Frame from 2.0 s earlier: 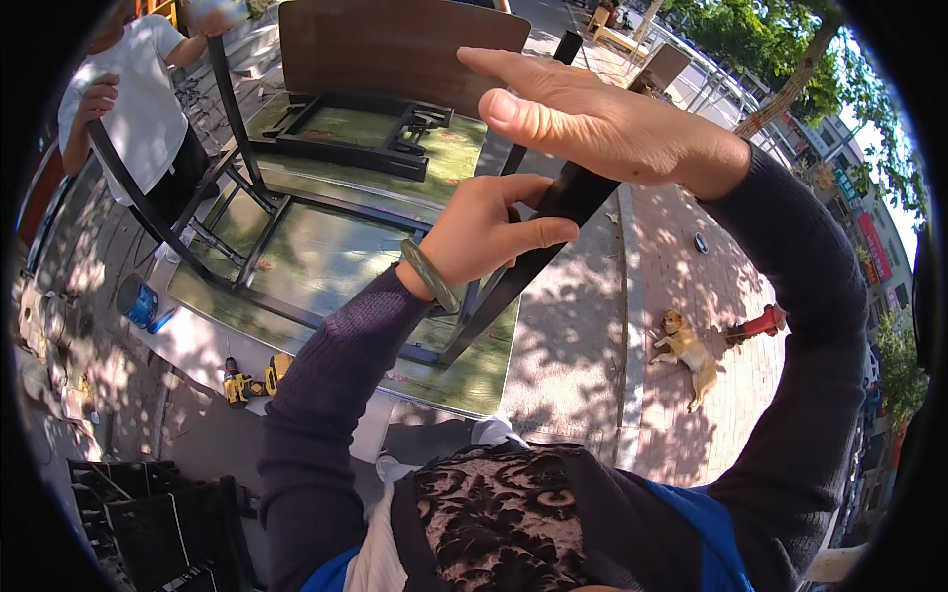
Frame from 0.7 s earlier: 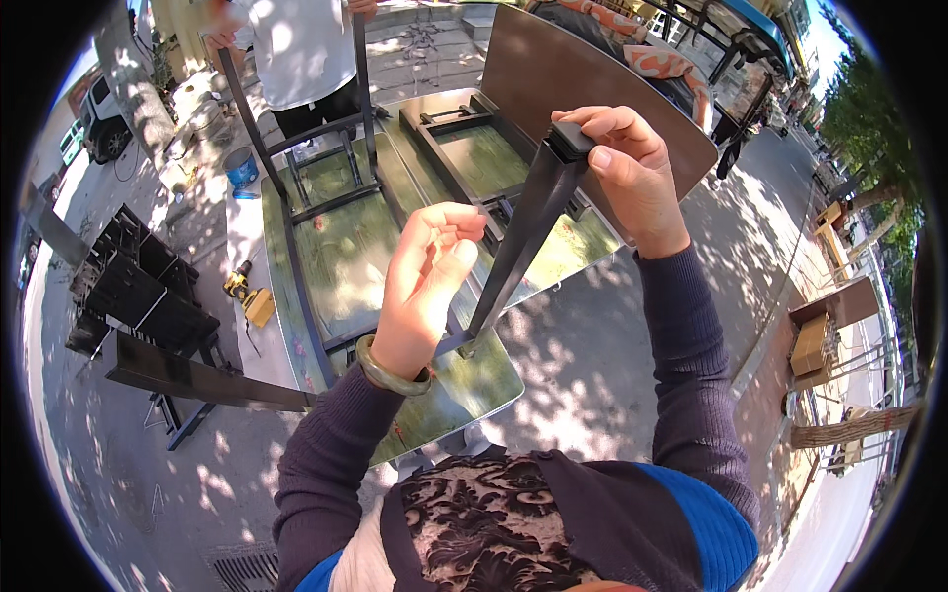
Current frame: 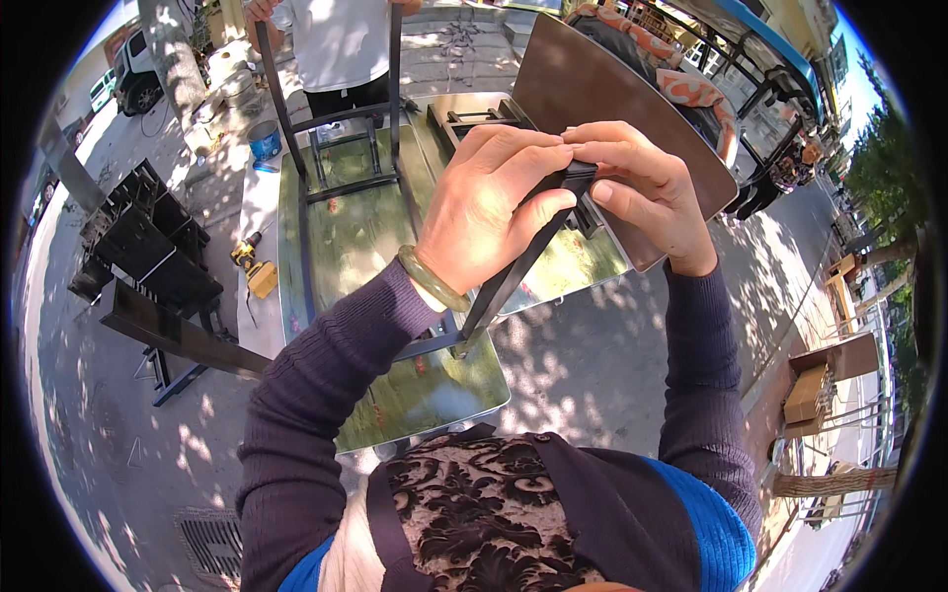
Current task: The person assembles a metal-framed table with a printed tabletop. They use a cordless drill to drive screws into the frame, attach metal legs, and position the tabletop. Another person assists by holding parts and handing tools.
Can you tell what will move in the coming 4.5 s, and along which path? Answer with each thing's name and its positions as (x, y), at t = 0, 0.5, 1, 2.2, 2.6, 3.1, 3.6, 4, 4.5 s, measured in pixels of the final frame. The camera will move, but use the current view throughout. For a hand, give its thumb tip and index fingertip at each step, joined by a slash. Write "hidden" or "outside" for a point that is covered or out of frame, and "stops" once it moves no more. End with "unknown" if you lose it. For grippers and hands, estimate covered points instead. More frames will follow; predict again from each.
black metal folding leg frame: (393, 355) (393, 355) (393, 355) (393, 355) (386, 356) (370, 356) (361, 345) (357, 316) (384, 336)
black square plastic end cap: (579, 172) (563, 153) (563, 153) (563, 153) (610, 156) hidden hidden hidden hidden
left hand: (559, 199)/(565, 154) (552, 230)/(523, 214) (553, 234)/(524, 223) (222, 401)/(181, 396) (229, 324)/(228, 324) (212, 341)/(199, 332) (216, 336)/(199, 342) (241, 208)/(238, 210) (299, 228)/(288, 228)
right hand: (598, 193)/(578, 153) (576, 80)/(518, 30) (461, 51)/(458, 8) (348, 364)/(332, 353) (499, 266)/(537, 237) (304, 272)/(316, 247) (352, 332)/(350, 309) (319, 261)/(325, 243) (464, 281)/(467, 271)

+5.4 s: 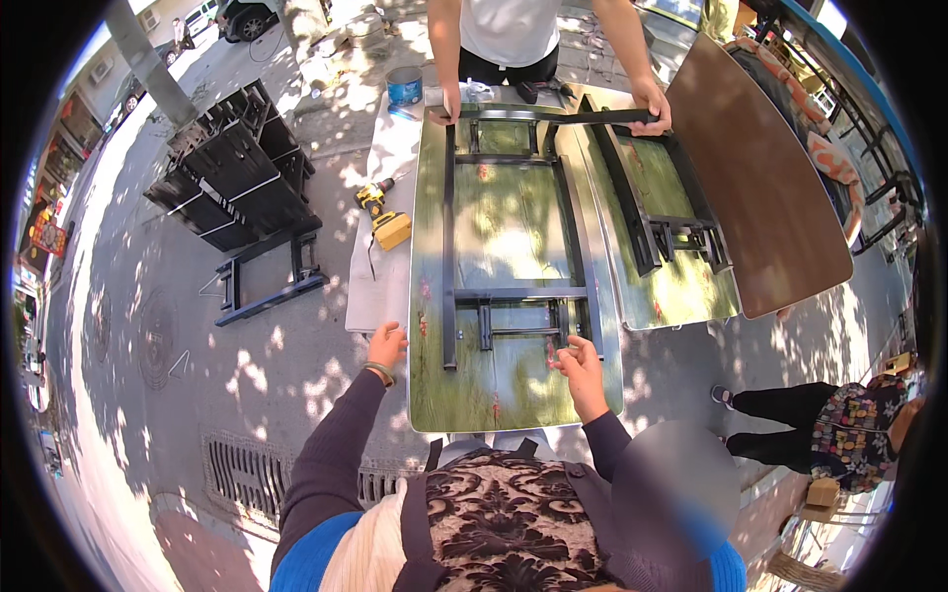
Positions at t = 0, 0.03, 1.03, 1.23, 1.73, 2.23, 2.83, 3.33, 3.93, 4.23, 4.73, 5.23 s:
black metal folding leg frame: (678, 222) (678, 222) (678, 222) (678, 222) (678, 222) (678, 222) (678, 222) (660, 242) (664, 242) (684, 226) (724, 209) (749, 223)
left hand: (404, 326)/(401, 320) (398, 336)/(397, 330) (426, 411)/(433, 417) (480, 419)/(482, 420) (578, 358)/(581, 367) (616, 389)/(610, 386) (642, 356)/(639, 366) (669, 310)/(654, 308) (659, 229)/(648, 225) (638, 161)/(610, 151) (689, 105)/(680, 104) (754, 162)/(745, 156)
right hand: (563, 353)/(567, 339) (559, 359)/(564, 345) (600, 424)/(603, 421) (614, 412)/(612, 409) (647, 378)/(651, 367) (697, 204)/(699, 189) (686, 210)/(693, 198) (694, 204)/(700, 196) (698, 197)/(701, 196) (711, 187)/(714, 185) (747, 191)/(750, 190) (774, 219)/(774, 222)

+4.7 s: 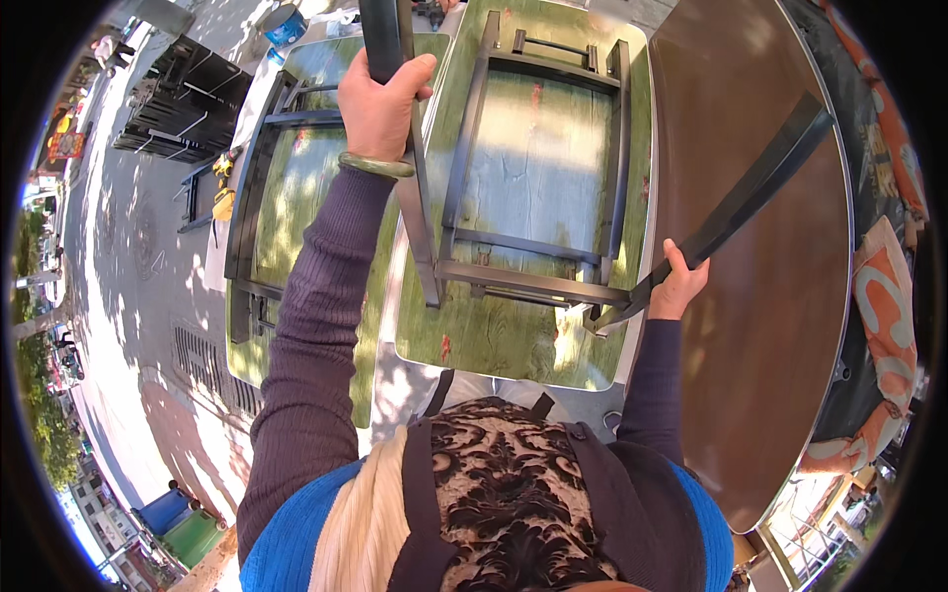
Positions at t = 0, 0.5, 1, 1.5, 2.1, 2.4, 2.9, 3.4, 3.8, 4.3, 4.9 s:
black metal folding leg frame: (530, 284) (507, 374) (506, 363) (500, 341) stops
left hand: (428, 62)/(412, 63) (320, 338)/(305, 308) (364, 347)/(330, 327) (376, 362)/(367, 341) (400, 416)/(399, 407) (402, 390)/(392, 371) (302, 265)/(281, 236) (289, 169)/(289, 150) (326, 122)/(333, 110) (300, 140)/(308, 131) (299, 79)/(316, 83)
right hand: (671, 246)/(685, 245) (670, 343)/(673, 345) (643, 348)/(667, 339) (565, 409)/(570, 400) (515, 370)/(516, 347) (550, 360)/(553, 345) (518, 330)/(513, 301) (425, 167)/(436, 138) (441, 130)/(448, 110) (445, 123)/(444, 117) (484, 120)/(481, 111)

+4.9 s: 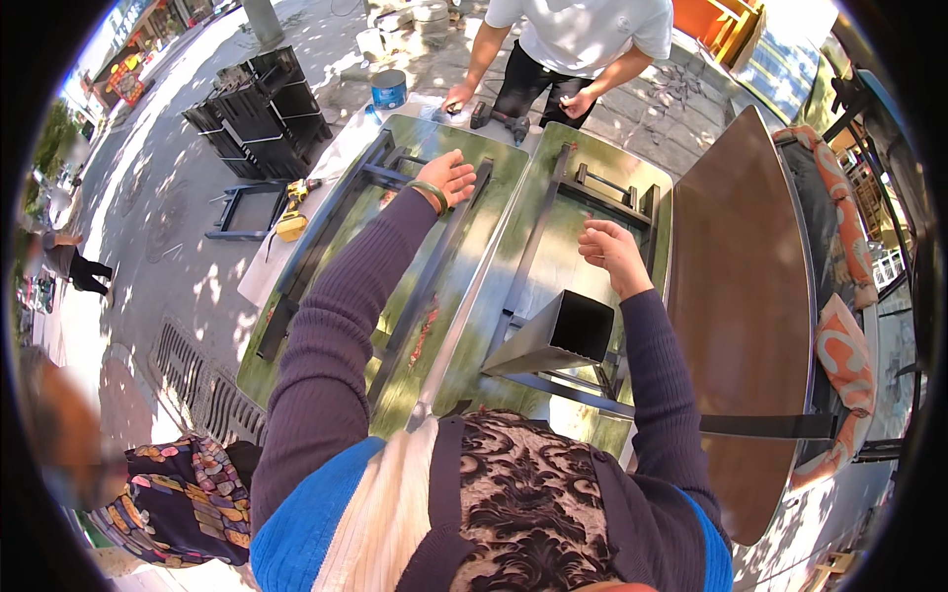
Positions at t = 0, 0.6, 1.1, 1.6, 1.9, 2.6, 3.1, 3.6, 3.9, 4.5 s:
black square plastic end cap: hidden hidden (530, 186) (617, 212) (616, 334) (574, 341) (587, 322) stops
black square plastic end cap: hidden hidden hidden (553, 201) (529, 215) (481, 298) (430, 384) (709, 473) (804, 478) (828, 399)
left hand: (458, 151)/(462, 160) (478, 121)/(515, 123) (510, 154)/(542, 158) (554, 173)/(576, 173) (541, 177)/(567, 189) (532, 304)/(576, 333) (434, 424)/(447, 381) (707, 563)/(765, 425) (772, 527)/(814, 449) (809, 441)/(840, 414)
right hand: (592, 231)/(585, 225) (549, 162)/(570, 147) (524, 203)/(535, 168) (607, 224)/(628, 216) (594, 357)/(646, 309) (551, 346)/(606, 301) (578, 456)/(665, 416) (677, 503)/(716, 498) (790, 509)/(820, 494) (826, 430)/(839, 410)

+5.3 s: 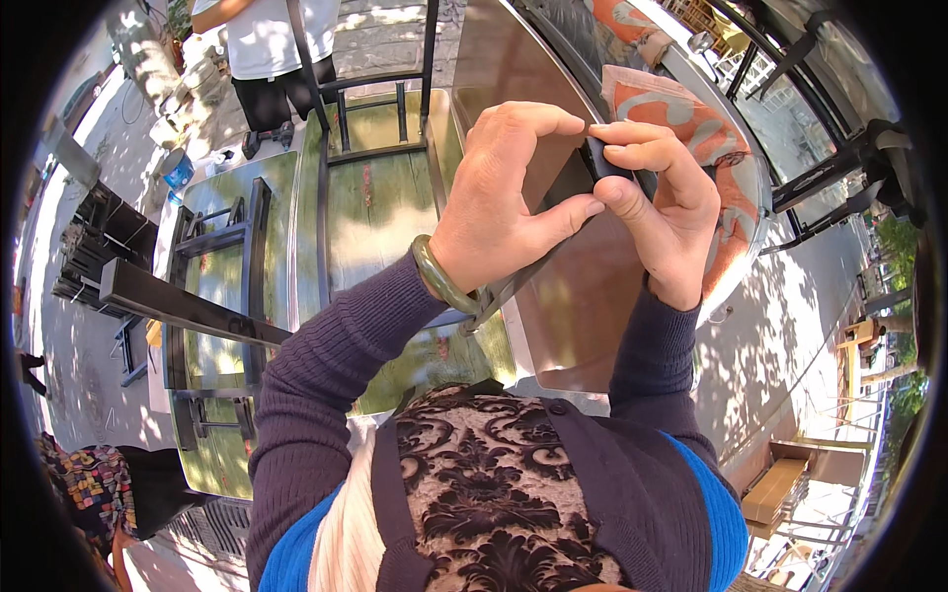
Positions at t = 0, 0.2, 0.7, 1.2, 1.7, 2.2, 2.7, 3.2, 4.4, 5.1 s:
black metal folding leg frame: (437, 318) (437, 318) (437, 318) (437, 318) (305, 320) (346, 256) (346, 246) (276, 227) (269, 165) (390, 300)
black square plastic end cap: (606, 158) (615, 159) (613, 186) (623, 143) (553, 166) hidden hidden hidden hidden hidden
left hand: (587, 201)/(580, 137) (589, 197)/(583, 126) (596, 214)/(611, 161) (372, 344)/(287, 316) (161, 269)/(150, 238) (139, 311)/(134, 291) (151, 307)/(136, 279) (166, 305)/(146, 278) (171, 187)/(179, 180) (315, 213)/(309, 203)
right hand: (597, 186)/(613, 157) (606, 185)/(612, 146) (552, 267)/(606, 165) (612, 206)/(610, 150) (468, 312)/(471, 303) (454, 343)/(453, 345) (417, 337)/(416, 354) (378, 273)/(384, 281) (364, 311)/(372, 304) (492, 342)/(500, 337)

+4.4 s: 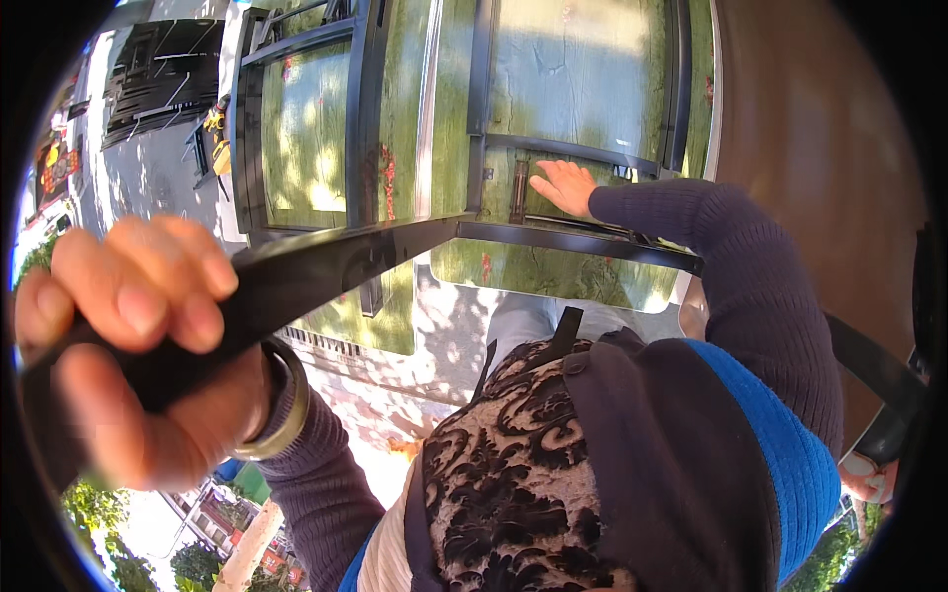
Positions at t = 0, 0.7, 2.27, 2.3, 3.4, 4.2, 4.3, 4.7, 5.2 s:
black metal folding leg frame: (570, 241) (552, 166) (565, 118) (567, 118) (549, 84) (551, 71) (572, 63) (731, 72) (794, 181)
green wood-print folding table: (570, 81) (570, 81) (574, 68) (575, 67) (583, 75) (618, 89) (637, 85) (805, 155) (837, 268)
left hand: (79, 397)/(74, 307) (471, 13)/outside (425, 264)/(435, 264) (422, 265)/(435, 265) (371, 265)/(393, 259) (421, 270)/(437, 265) (451, 273)/(467, 269) (608, 281)/(628, 292) (522, 248)/(536, 248)
right hand: (533, 182)/(541, 164) (667, 279)/(675, 272) (660, 297)/(651, 290) (662, 298)/(653, 290) (650, 329)/(654, 319) (687, 401)/(698, 387) (711, 434)/(729, 416) (750, 578)/(746, 559) (764, 580)/(785, 560)

